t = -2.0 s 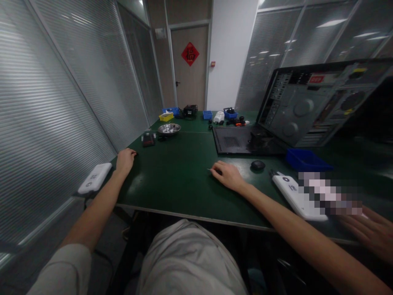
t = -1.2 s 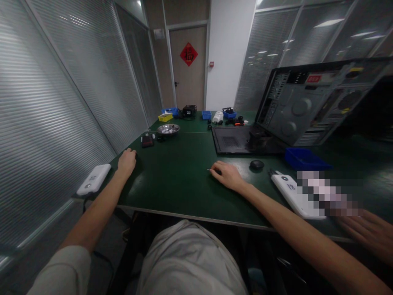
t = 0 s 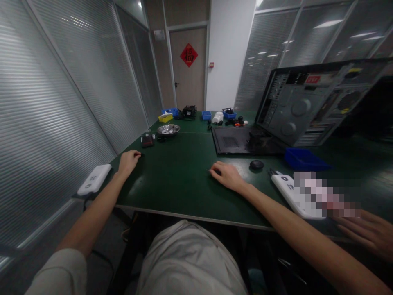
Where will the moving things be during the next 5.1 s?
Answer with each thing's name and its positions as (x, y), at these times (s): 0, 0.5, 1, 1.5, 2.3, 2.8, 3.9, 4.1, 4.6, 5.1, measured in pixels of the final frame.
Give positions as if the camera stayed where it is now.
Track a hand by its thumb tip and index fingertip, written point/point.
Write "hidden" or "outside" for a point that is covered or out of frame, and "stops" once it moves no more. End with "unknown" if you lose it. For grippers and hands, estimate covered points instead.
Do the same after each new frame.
small black part: (139, 156) (201, 172) (202, 172) (202, 173) (200, 170) (198, 168) (135, 155) stops
left hand: (141, 155)/(142, 154) (202, 175)/(205, 169) (201, 174)/(203, 172) (201, 174)/(204, 173) (200, 171)/(203, 168) (198, 174)/(197, 174) (135, 155)/(136, 154) (135, 155)/(137, 155) stops

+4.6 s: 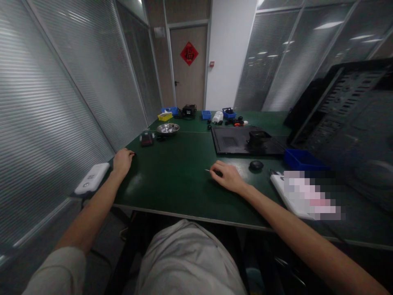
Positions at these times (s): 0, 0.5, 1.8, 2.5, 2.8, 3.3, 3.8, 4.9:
small black part: (134, 154) (134, 155) (202, 174) (202, 175) (202, 174) (201, 171) (204, 175) (132, 154)
left hand: (133, 155)/(135, 154) (135, 156)/(135, 156) (202, 175)/(203, 174) (201, 176)/(203, 174) (202, 176)/(203, 175) (201, 170)/(202, 171) (202, 177)/(204, 174) (132, 156)/(133, 154)
right hand: (212, 172)/(212, 173) (212, 173)/(212, 174) (211, 177)/(211, 177) (209, 177)/(209, 177) (205, 177)/(205, 177) (207, 177)/(206, 176) (209, 175)/(209, 175) (211, 175)/(211, 175)

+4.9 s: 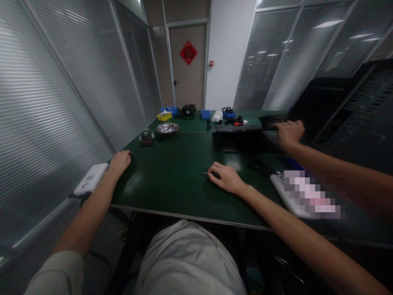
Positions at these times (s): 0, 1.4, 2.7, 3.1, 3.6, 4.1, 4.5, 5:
small black part: (131, 154) (129, 154) (128, 156) (129, 155) (141, 155) (201, 174) stops
left hand: (130, 157)/(131, 154) (128, 154)/(131, 153) (127, 156)/(129, 155) (127, 157)/(129, 156) (139, 156)/(141, 156) (203, 177)/(204, 175) stops

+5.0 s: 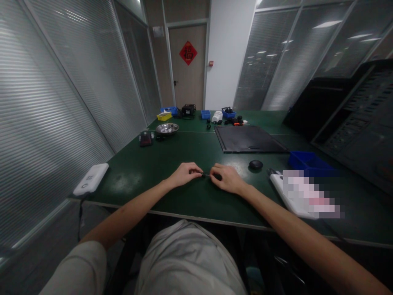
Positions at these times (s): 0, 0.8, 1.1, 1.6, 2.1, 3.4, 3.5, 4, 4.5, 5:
small black part: (203, 175) (203, 175) (203, 174) (202, 171) (204, 174) (127, 155) (127, 156) (128, 155) (158, 163) (198, 174)
left hand: (202, 175)/(203, 174) (202, 176)/(203, 175) (203, 177)/(204, 175) (202, 171)/(203, 172) (203, 177)/(205, 175) (127, 157)/(127, 155) stops

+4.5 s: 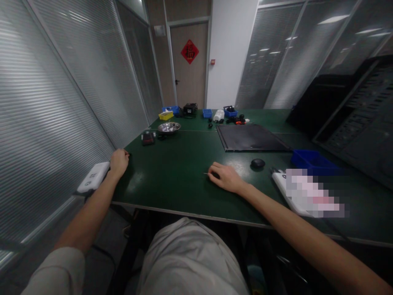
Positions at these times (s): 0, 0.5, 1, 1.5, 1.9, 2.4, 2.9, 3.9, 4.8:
small black part: (160, 161) (199, 172) (202, 173) (203, 173) (203, 172) (204, 173) (202, 167) (196, 168) (134, 152)

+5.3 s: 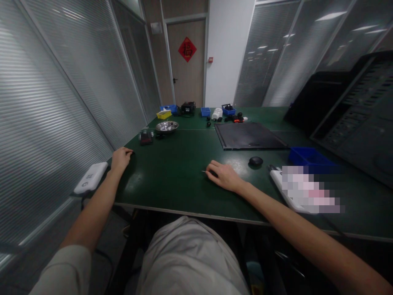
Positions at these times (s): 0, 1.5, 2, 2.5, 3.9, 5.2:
small black part: (133, 152) (134, 153) (132, 154) (132, 154) (202, 168) (202, 172)
left hand: (131, 153)/(134, 152) (134, 153)/(132, 153) (132, 155)/(131, 153) (133, 155)/(131, 154) (201, 168)/(204, 166) (202, 175)/(204, 174)

